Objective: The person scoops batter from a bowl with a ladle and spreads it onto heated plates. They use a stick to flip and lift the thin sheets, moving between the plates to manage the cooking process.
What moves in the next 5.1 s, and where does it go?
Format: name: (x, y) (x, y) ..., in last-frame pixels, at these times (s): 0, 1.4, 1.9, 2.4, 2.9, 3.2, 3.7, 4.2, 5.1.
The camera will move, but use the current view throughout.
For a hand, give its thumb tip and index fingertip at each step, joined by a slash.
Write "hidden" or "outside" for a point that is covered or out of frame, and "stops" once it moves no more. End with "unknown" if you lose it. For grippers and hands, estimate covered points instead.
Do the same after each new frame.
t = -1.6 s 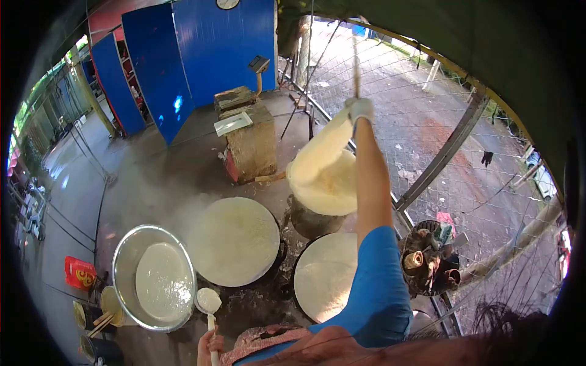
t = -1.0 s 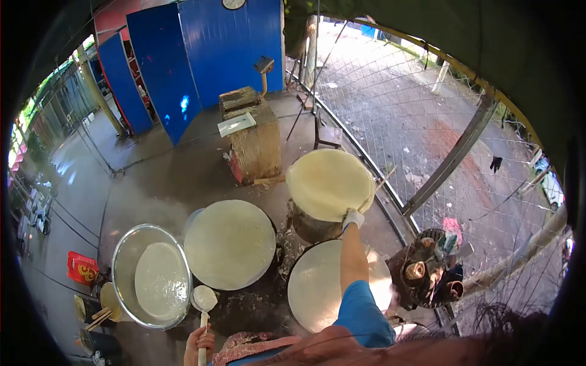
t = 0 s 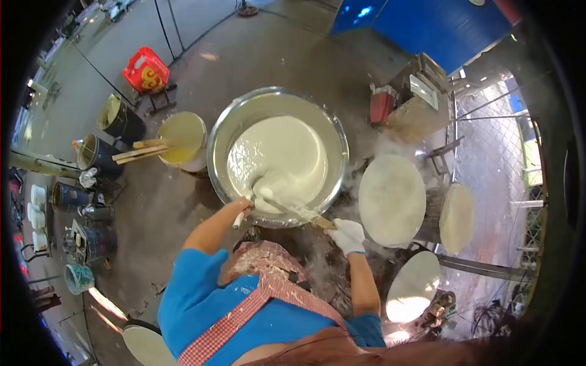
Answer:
metal ladle with pale handle: (252, 196) (289, 192) (343, 269) (385, 365) (398, 354) (417, 361) (387, 331) (387, 332) (348, 314)
long flat wooden stick: (299, 211) (322, 232) (331, 302) outside outside outside (384, 362) outside (386, 360)
left hand: (262, 201)/(263, 197) (276, 197)/(284, 196) (338, 266)/(328, 266) (380, 364)/(377, 364) (393, 349)/(402, 353) (408, 359)/(421, 358) (377, 331)/(390, 328) (377, 335)/(389, 330) (337, 322)/(341, 313)
right hand: (328, 228)/(336, 227) (320, 278)/(327, 271) (312, 329)/(314, 326) outside outside outside (366, 365)/(366, 363) outside outside

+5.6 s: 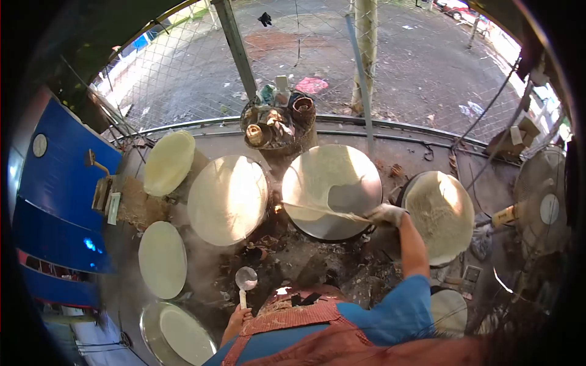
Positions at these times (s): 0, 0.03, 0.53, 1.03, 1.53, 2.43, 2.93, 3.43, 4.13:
metal ladle with pale handle: (243, 296) (242, 296) (221, 292) (221, 295) (245, 292) (237, 270) (247, 252) (298, 224) (298, 282)
long flat wooden stick: (328, 212) (335, 219) (295, 234) (334, 245) (364, 217) (362, 224) (351, 215) (359, 246) (350, 277)
left hand: (250, 310)/(245, 301) (248, 310)/(244, 301) (223, 307)/(223, 295) (220, 312)/(221, 301) (245, 306)/(248, 296) (231, 286)/(240, 278) (243, 261)/(246, 258) (306, 233)/(300, 228) (294, 286)/(283, 293)
right hand: (373, 223)/(368, 221) (381, 231)/(377, 229) (307, 269)/(310, 269) (331, 270)/(336, 273) (358, 243)/(361, 239) (353, 250)/(354, 247) (360, 241)/(362, 237) (355, 268)/(359, 269) (335, 320)/(348, 317)

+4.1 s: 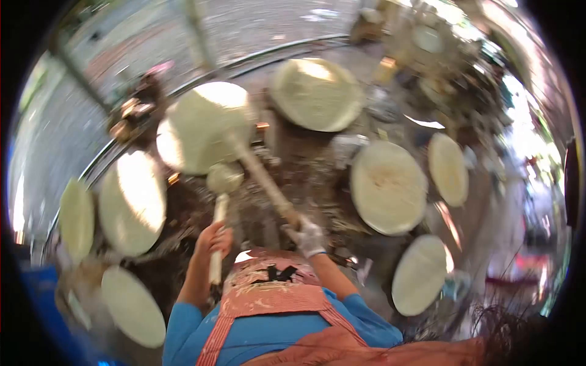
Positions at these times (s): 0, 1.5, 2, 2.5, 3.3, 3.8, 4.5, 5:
metal ladle with pale handle: (221, 212) (290, 198) (304, 192) (236, 192) (298, 186) (333, 175) (316, 196) (254, 314)
long flat wooden stick: (266, 180) (473, 203) (429, 147) (257, 100) (469, 55) (493, 190) (459, 170) (258, 222)
thin round sheet with browned centre: (388, 188) (447, 170) (450, 167) (450, 167) (450, 167) hidden hidden hidden
thin round wrinkled sheet: (317, 94) (317, 94) (317, 94) (317, 94) (409, 95) (454, 164) (450, 170) (450, 170)
left hand: (221, 219)/(216, 232) (280, 204)/(289, 205) (300, 199)/(307, 195) (238, 203)/(230, 211) (293, 195)/(289, 205) (338, 177)/(344, 181) (306, 205)/(320, 203) (260, 317)/(262, 314)
right hand: (287, 227)/(296, 217) (456, 197)/(453, 197) (426, 159)/(425, 163) (300, 111)/(303, 109) (464, 88)/(463, 89) (474, 188)/(473, 189) (448, 194)/(447, 197) (307, 222)/(305, 215)

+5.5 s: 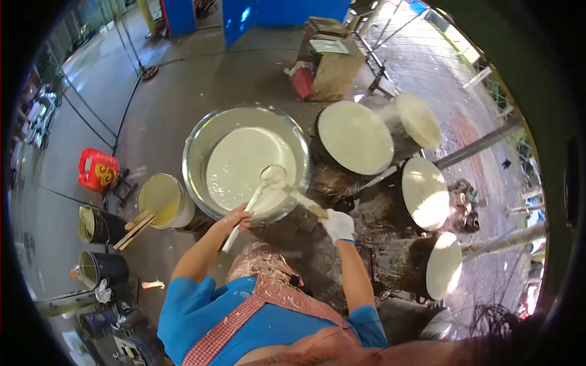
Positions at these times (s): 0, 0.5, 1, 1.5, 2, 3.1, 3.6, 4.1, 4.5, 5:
metal ladle with pale handle: (255, 199) (244, 197) (229, 53) (335, 146) (393, 333) outside (398, 349) (398, 337) (393, 328) (391, 320)
long flat wooden stick: (304, 201) (278, 220) (343, 102) (359, 209) (352, 358) outside outside outside outside outside
left hand: (252, 213)/(256, 202) (249, 196)/(247, 198) (228, 84)/(232, 69) (321, 168)/(326, 160) (391, 328)/(391, 334) outside (396, 335)/(403, 344) (391, 334)/(397, 333) (385, 328)/(390, 324) (382, 323)/(387, 318)
right hand: (321, 222)/(328, 219) (293, 244)/(302, 245) (360, 176)/(374, 168) (349, 265)/(353, 262) outside outside outside outside outside outside

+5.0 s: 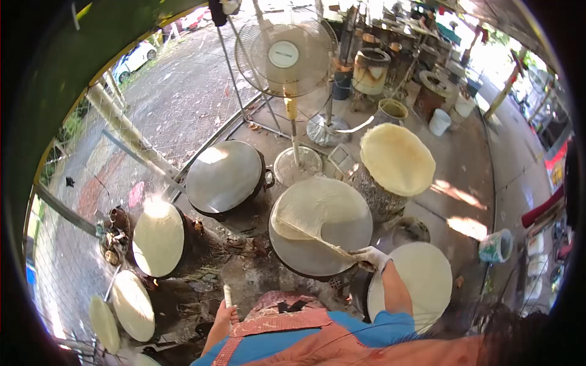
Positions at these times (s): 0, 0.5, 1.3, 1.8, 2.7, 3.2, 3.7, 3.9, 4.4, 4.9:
metal ladle with pale handle: (228, 293) (224, 303) (201, 296) (195, 298) (228, 296) (210, 293) (218, 284) (232, 265) (286, 259) (241, 288)
long flat wooden stick: (322, 242) (318, 242) (275, 267) (304, 278) (358, 229) (354, 265) (333, 252) (355, 255) (317, 282) (279, 260)
left hand: (236, 306)/(230, 297) (234, 315)/(227, 305) (203, 313)/(202, 298) (195, 314)/(196, 301) (230, 313)/(230, 303) (209, 303)/(207, 304) (215, 288)/(208, 297) (233, 271)/(225, 279) (288, 263)/(287, 263) (239, 295)/(245, 292)
right hand: (353, 253)/(349, 249) (355, 249)/(350, 244) (283, 302)/(288, 301) (303, 305)/(309, 303) (357, 262)/(361, 260) (335, 284)/(334, 283) (342, 277)/(346, 275) (346, 287)/(351, 285) (318, 305)/(324, 305) (301, 304)/(307, 295)

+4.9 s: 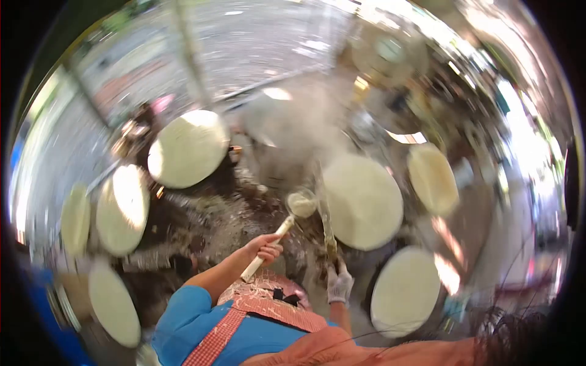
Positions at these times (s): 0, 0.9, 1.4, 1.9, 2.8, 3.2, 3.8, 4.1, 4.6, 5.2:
metal ladle with pale handle: (284, 229) outside outside hidden (211, 210) (284, 109) (268, 66) (235, 118) (230, 125) (212, 136)
long flat wooden stick: (326, 215) outside outside hidden (268, 215) (311, 131) (322, 121) (315, 118) (286, 115) (326, 108)
left hand: (278, 235)/(287, 234) outside outside unknown
right hand: (330, 265)/(338, 258) (186, 363)/(180, 356) outside outside (311, 244)/(314, 236) (317, 162)/(323, 159) (309, 135)/(311, 136) (305, 128)/(309, 131) (289, 136)/(291, 136) (314, 124)/(313, 124)

